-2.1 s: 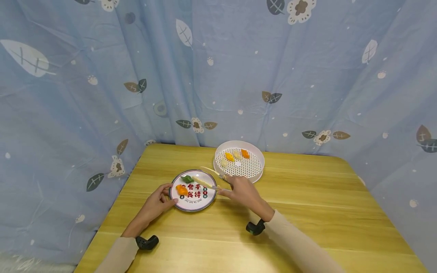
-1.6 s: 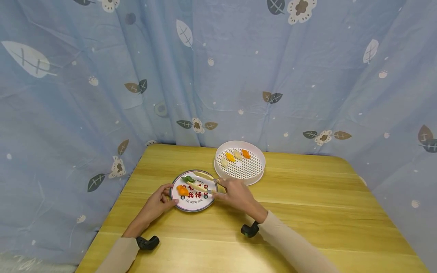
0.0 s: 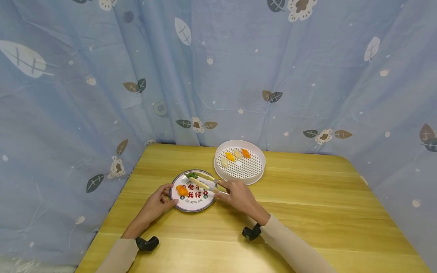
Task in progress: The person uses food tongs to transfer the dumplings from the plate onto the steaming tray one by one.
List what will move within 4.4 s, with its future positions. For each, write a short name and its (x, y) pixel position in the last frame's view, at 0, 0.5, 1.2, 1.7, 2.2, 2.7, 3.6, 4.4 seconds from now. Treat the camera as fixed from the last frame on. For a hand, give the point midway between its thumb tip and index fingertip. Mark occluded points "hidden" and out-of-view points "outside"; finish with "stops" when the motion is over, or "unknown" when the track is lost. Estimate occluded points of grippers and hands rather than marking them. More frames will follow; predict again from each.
cream-tipped food tongs: (210, 184) (216, 180) (238, 173) (251, 170) (250, 171) (250, 170) (235, 173) (213, 191)
green dumpling: (192, 175) (199, 171) (221, 162) (234, 162) (235, 164) stops
right hand: (213, 189) (220, 187) (244, 181) (255, 177) (253, 179) (254, 179) (238, 183) (220, 202)

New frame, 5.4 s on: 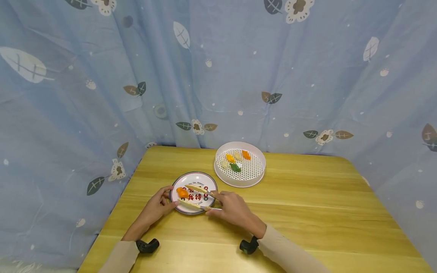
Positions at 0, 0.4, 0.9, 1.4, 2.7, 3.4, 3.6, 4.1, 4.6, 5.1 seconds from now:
cream-tipped food tongs: (202, 199) (201, 199) (199, 199) (205, 196) (235, 180) (256, 172) stops
orange dumpling: (182, 193) (182, 193) (183, 192) (187, 187) (219, 169) (243, 161) stops
right hand: (206, 203) (205, 202) (204, 203) (209, 199) (238, 187) (260, 183) (261, 182) (262, 180) (259, 174) (262, 176)

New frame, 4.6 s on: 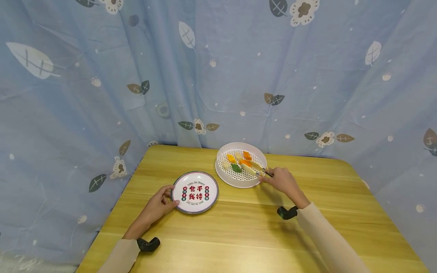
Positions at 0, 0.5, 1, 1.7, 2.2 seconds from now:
cream-tipped food tongs: (257, 170) (257, 170) (255, 171) (238, 187) (231, 192)
right hand: (260, 175) (263, 177) (259, 182) (246, 198) (237, 200)

